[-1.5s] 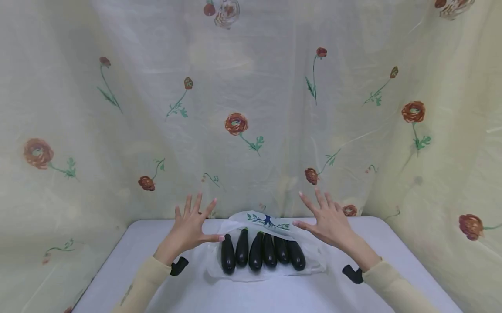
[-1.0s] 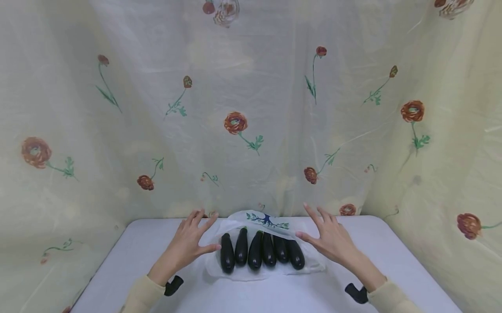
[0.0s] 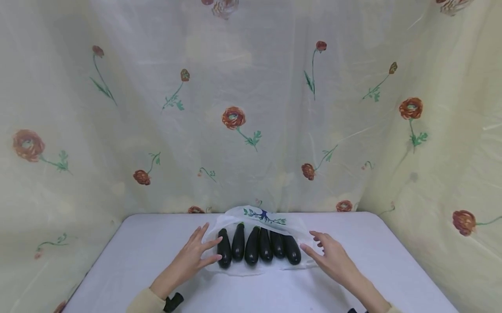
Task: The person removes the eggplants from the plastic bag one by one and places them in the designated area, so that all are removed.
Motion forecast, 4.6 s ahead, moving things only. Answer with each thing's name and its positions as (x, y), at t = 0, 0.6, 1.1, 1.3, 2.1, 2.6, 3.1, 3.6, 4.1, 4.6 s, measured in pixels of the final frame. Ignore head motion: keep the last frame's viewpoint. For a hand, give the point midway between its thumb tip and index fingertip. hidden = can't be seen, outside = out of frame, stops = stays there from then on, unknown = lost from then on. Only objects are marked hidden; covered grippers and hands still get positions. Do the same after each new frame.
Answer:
left hand: (229, 241) (231, 233) (233, 229) (233, 225) (234, 225) (233, 227) stops
right hand: (307, 232) (298, 236) (297, 235) (297, 234) (300, 230) (300, 231) (300, 232) (299, 234) (299, 234) (297, 238)

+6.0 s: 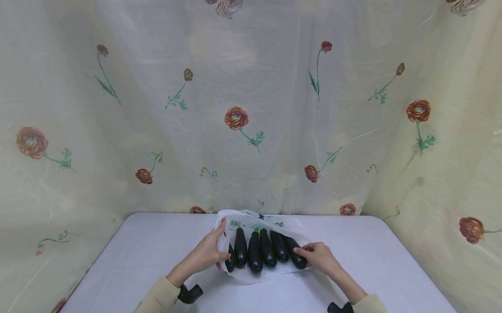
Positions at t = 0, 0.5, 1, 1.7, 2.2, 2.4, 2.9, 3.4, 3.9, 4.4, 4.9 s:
dark purple eggplant: (295, 252) (296, 253) (297, 255) (298, 256) (303, 258) (304, 260) (308, 260) (314, 251) (322, 242) (327, 238) (327, 239)
right hand: (300, 244) (303, 246) (304, 248) (307, 251) (313, 254) (315, 256) (319, 254) (324, 246) (330, 239) stops

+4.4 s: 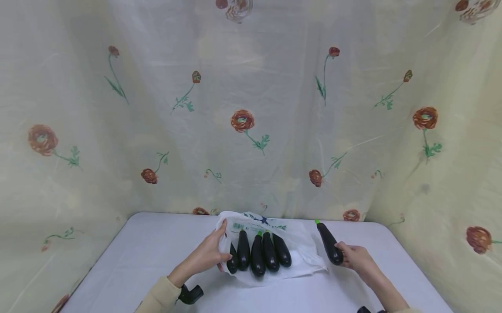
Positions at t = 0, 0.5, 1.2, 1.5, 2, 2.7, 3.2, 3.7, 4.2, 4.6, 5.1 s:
right hand: (337, 241) (338, 242) (336, 243) (334, 243) (333, 245) (331, 244) (335, 242) (340, 238) (340, 233) (334, 228) (323, 225)

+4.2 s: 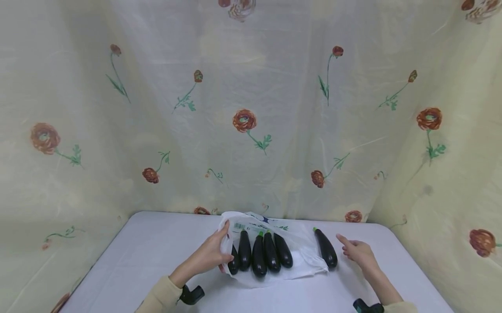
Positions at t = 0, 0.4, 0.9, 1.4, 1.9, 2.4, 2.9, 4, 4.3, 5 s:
right hand: (342, 234) (335, 229) (325, 226) (317, 226) (309, 231) (301, 233) (297, 236) (290, 242) (289, 244) (292, 246)

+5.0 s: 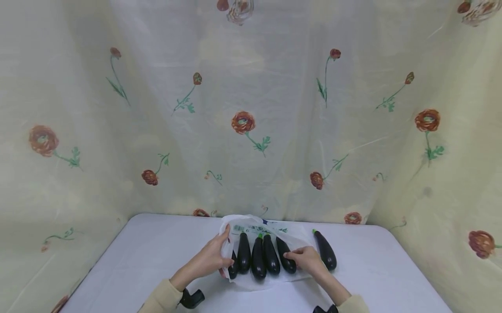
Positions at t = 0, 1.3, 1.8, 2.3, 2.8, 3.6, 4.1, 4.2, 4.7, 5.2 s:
dark purple eggplant: (286, 255) (290, 257) (292, 258) (293, 260) (296, 262) (297, 263) (299, 264) (300, 262) (302, 261) (307, 256)
right hand: (291, 248) (295, 251) (297, 252) (298, 254) (302, 256) (303, 258) (305, 257) (306, 256) (310, 254) (314, 250)

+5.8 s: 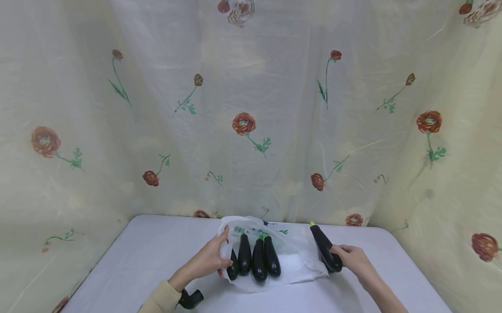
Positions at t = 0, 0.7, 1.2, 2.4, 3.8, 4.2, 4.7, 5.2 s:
dark purple eggplant: (326, 248) (337, 244) (345, 246) (345, 254) stops
right hand: (332, 242) (343, 239) (350, 240) (348, 248) (352, 241) (341, 235) (314, 236) (298, 241)

